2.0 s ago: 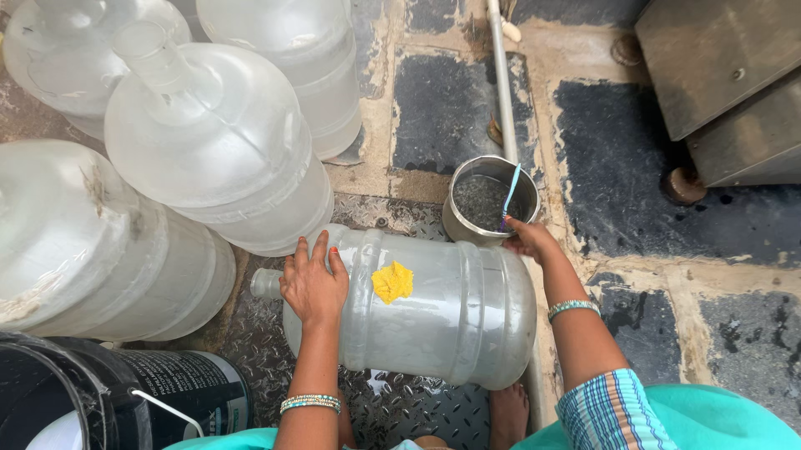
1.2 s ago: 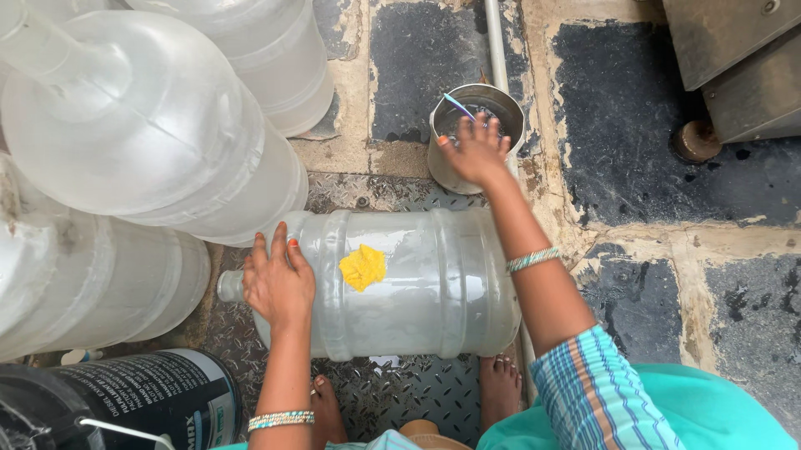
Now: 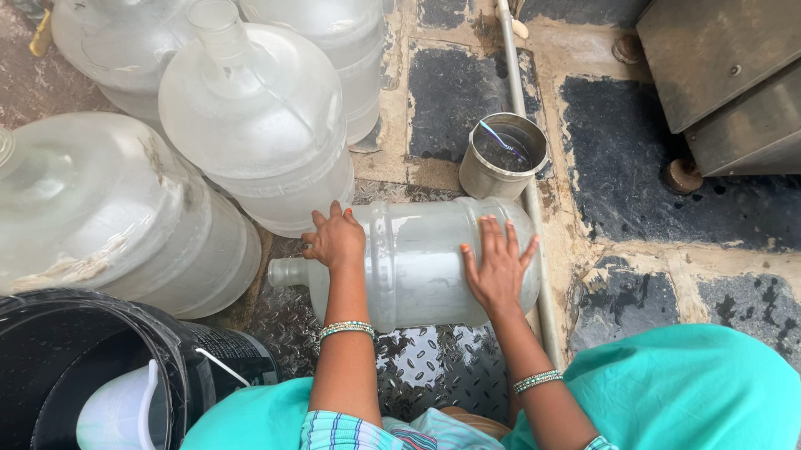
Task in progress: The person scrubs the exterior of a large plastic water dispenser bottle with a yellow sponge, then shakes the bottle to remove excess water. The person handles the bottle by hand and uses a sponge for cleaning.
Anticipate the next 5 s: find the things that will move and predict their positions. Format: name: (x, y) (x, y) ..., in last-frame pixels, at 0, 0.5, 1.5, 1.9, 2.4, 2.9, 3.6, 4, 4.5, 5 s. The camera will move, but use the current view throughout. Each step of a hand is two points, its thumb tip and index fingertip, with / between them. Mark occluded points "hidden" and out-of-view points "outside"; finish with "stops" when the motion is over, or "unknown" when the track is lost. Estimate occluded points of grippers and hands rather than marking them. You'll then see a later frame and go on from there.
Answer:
yellow sponge: hidden (495, 202) (460, 232) (478, 207) (491, 207) (488, 206) (486, 209) (485, 208) (486, 219) (487, 230)
left hand: (347, 215)/(335, 205) (368, 225)/(339, 200) (363, 227)/(347, 208) (360, 221)/(344, 204) stops
right hand: (462, 244)/(482, 216) (478, 210)/(493, 197) (447, 256)/(450, 244) (454, 233)/(481, 201) (470, 226)/(490, 201) (469, 227)/(487, 201) (466, 229)/(485, 203) (465, 229)/(484, 203) (476, 229)/(482, 217) (477, 230)/(485, 232)

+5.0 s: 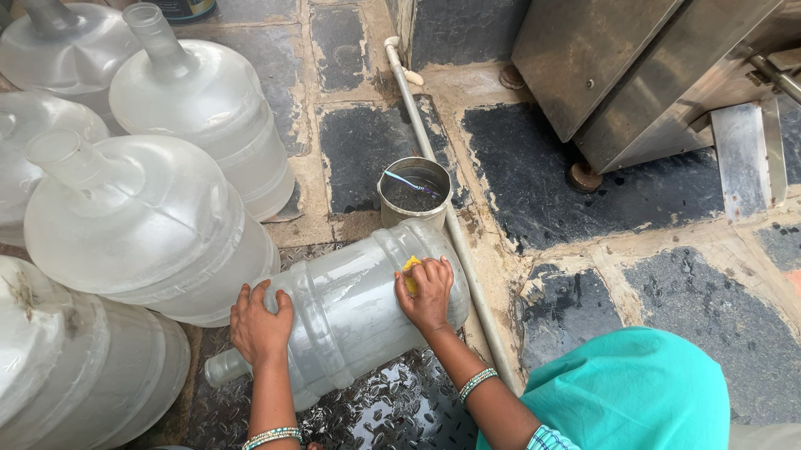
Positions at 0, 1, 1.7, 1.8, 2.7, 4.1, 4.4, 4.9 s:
yellow sponge: (412, 271) (302, 280) (287, 292) (297, 291) (342, 307) (392, 289) (382, 292) (365, 302)
right hand: (398, 275)/(407, 275) (277, 318)/(285, 281) (276, 330)/(282, 288) (289, 340)/(291, 295) (330, 369)/(341, 310) (403, 287)/(395, 274) (392, 301)/(385, 260) (373, 303)/(356, 281)

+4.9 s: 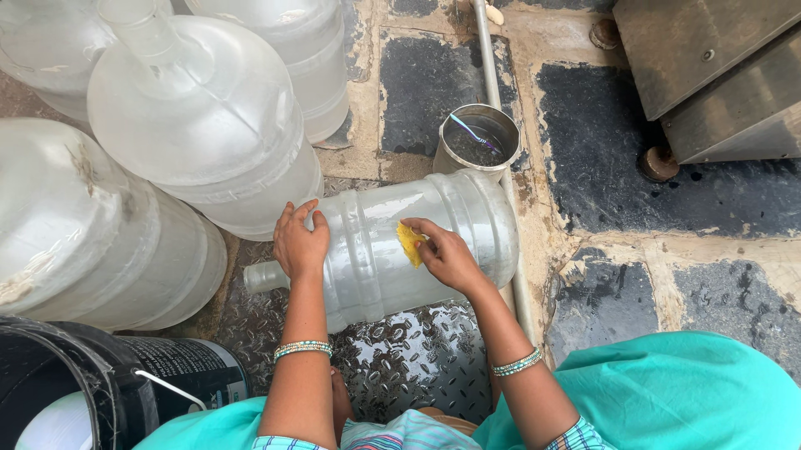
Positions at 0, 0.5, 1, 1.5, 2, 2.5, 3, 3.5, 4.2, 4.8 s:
large clear plastic water bottle: (398, 249) (398, 249) (399, 248) (401, 250) (408, 264) (420, 258) (407, 254) stops
yellow sponge: (411, 243) (423, 230) (380, 239) (451, 224) (522, 209) (440, 225) (402, 214) (354, 199) (379, 227) (474, 199)
left hand: (316, 215)/(314, 202) (317, 217)/(313, 203) (320, 216)/(315, 201) (315, 235)/(275, 226) (338, 246)/(287, 241) (349, 228)/(318, 214) (332, 226)/(314, 211) (329, 224)/(317, 211) stops
right hand: (418, 245)/(406, 219) (430, 236)/(430, 212) (359, 291)/(380, 243) (498, 243)/(508, 238) (483, 224)/(520, 209) (418, 253)/(442, 222) (379, 252)/(411, 208) (339, 226)/(351, 199) (364, 281)/(386, 224) (459, 229)/(480, 197)

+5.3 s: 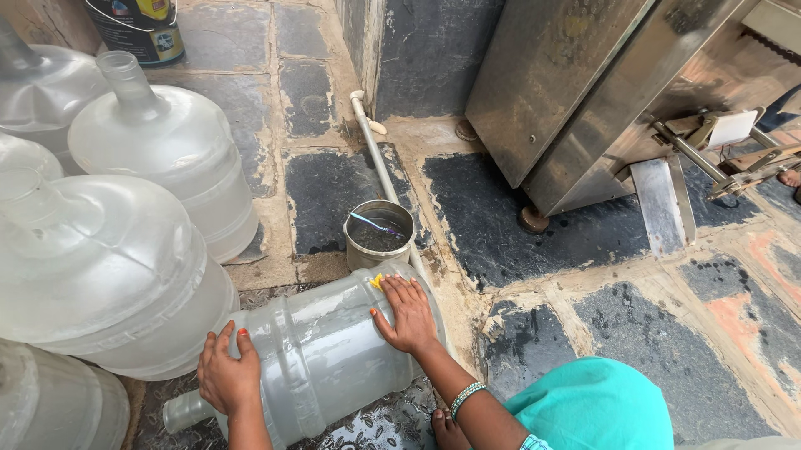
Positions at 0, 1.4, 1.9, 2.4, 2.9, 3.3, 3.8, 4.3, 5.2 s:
yellow sponge: (378, 283) (379, 286) (378, 285) (376, 286) (376, 286) (376, 286) (378, 287) (379, 290) (366, 296)
right hand: (376, 310)/(383, 279) (369, 316)/(383, 281) (370, 315)/(383, 281) (370, 315)/(383, 282) (370, 315)/(383, 282) (371, 314)/(383, 282) (371, 315)/(384, 284) (368, 312)/(384, 288) (360, 318)/(360, 292)

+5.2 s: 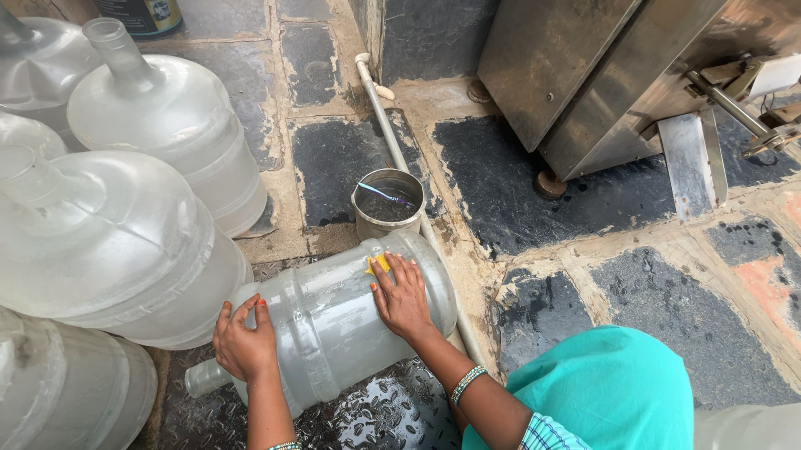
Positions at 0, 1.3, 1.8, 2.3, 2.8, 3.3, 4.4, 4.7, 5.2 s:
large clear plastic water bottle: (340, 321) (341, 324) (328, 329) (324, 331) (323, 331) (323, 326) (298, 354) (288, 366) (292, 352)
yellow sponge: (379, 264) (375, 262) (364, 265) (355, 270) (348, 260) (342, 250) (386, 306) (399, 323) (395, 274)
left hand: (264, 305)/(256, 300) (285, 307)/(257, 298) (302, 305)/(289, 293) (294, 307)/(282, 297) (299, 306)/(281, 293) (292, 301)/(279, 285) (352, 297)/(336, 280) (352, 294)/(340, 279) (353, 299)/(343, 280)
right hand: (374, 286)/(374, 260) (373, 283)/(370, 257) (358, 287)/(357, 262) (348, 293)/(347, 266) (337, 284)/(343, 256) (318, 276)/(323, 253) (381, 315)/(405, 300) (386, 365)/(402, 318) (366, 286)/(368, 300)

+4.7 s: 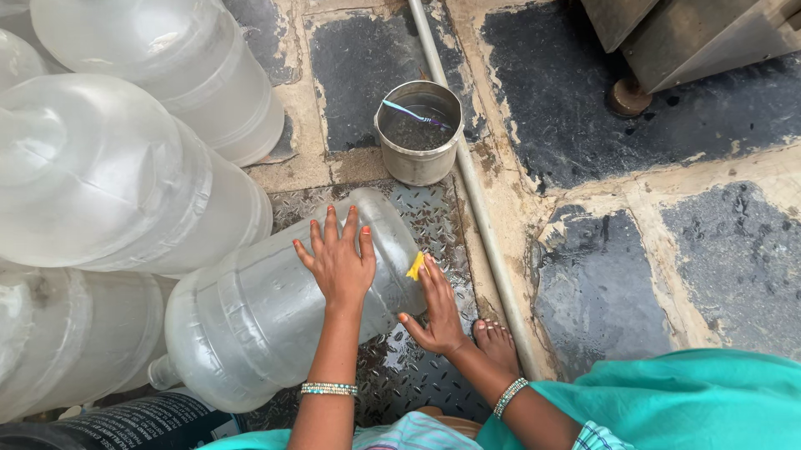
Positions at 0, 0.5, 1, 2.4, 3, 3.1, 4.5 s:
large clear plastic water bottle: (294, 302) (296, 291) (300, 295) (597, 259) hidden hidden (365, 162)
yellow sponge: (416, 265) (416, 206) (416, 159) hidden hidden hidden hidden
left hand: (364, 229)/(351, 210) (363, 235)/(354, 212) (375, 234)/(364, 210) (566, 214)/(506, 167) (602, 179)/(565, 151) (669, 166)/(632, 128) (67, 162)/(90, 223)
right hand: (398, 309)/(419, 259) (387, 211)/(391, 225) (411, 151)/(411, 152) (541, 212)/(552, 213) (592, 150)/(597, 161) (593, 139)/(593, 151) (516, 42)/(525, 92)

